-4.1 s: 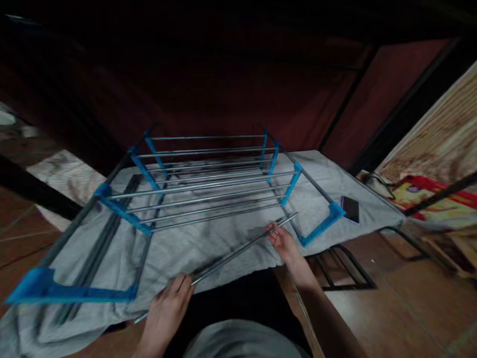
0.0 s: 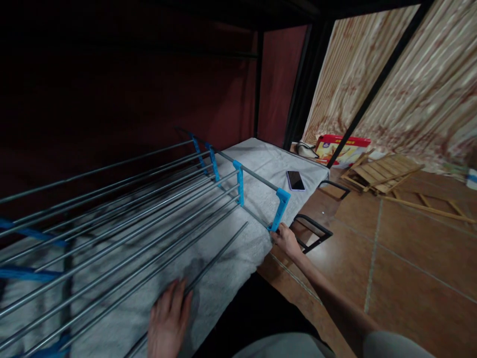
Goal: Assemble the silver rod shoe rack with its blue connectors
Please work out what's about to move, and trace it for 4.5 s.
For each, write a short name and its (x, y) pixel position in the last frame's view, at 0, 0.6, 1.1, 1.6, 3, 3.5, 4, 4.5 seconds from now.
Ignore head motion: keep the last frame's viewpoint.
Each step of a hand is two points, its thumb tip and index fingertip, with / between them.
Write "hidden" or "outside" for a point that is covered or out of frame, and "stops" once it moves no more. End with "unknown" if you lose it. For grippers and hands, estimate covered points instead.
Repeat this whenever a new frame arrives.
silver metal rod: hidden (196, 282) (209, 288) (208, 295) (207, 302) (204, 305) (206, 310) (206, 311)
silver rod shoe rack with blue connectors: (153, 224) (152, 223) (156, 217) (155, 221) (157, 222) (159, 228) stops
right hand: (272, 233)/(273, 234) (272, 234)/(273, 236) (272, 237)/(272, 239) (274, 239)/(272, 241) (274, 240)/(272, 239) (273, 248)/(272, 239) (241, 286)/(230, 279) (242, 288)/(235, 281)

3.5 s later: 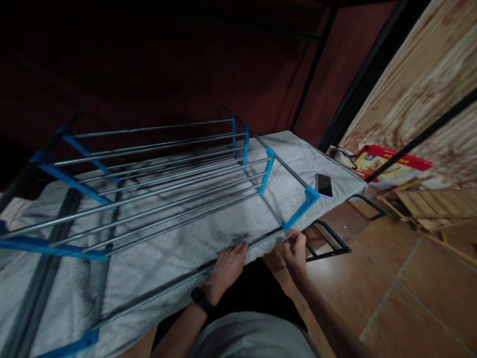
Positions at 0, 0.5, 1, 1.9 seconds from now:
silver metal rod: (212, 265) (213, 270) (212, 271) (206, 278)
left hand: (242, 254)/(249, 249) (204, 289)/(206, 276) (90, 351)/(79, 343) (95, 348)/(97, 331)
right hand: (286, 242)/(286, 233) (246, 263)/(238, 254) (246, 265)/(241, 257) (120, 332)/(109, 327)

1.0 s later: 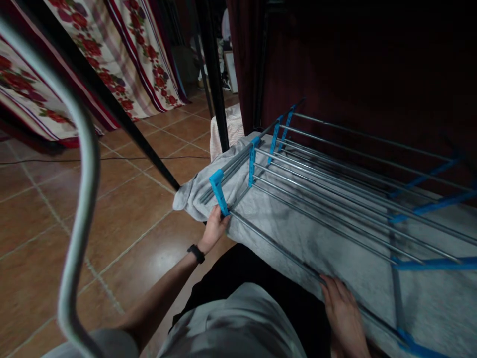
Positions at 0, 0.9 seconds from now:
right hand: (323, 292)/(320, 279) (239, 224)/(236, 216)

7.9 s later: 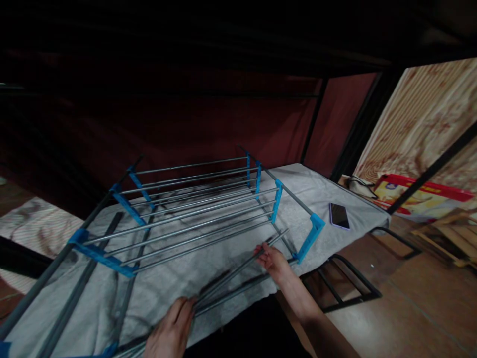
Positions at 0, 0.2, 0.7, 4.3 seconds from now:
silver metal rod: (220, 283) (218, 270) (216, 261) (209, 271)
left hand: (191, 307)/(198, 294) (198, 284)/(204, 276) (199, 275)/(200, 269) (192, 282)/(192, 278)
right hand: (261, 243)/(262, 245) (263, 241)/(265, 241) (269, 233)/(270, 233) (271, 230)/(275, 233)

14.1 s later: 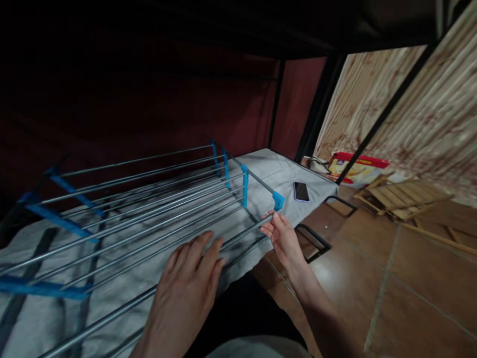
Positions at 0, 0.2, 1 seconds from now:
silver metal rod: (198, 263) (202, 255) (209, 228)
left hand: (218, 263)/(222, 242) (224, 250)/(229, 228) (278, 208)/(274, 212)

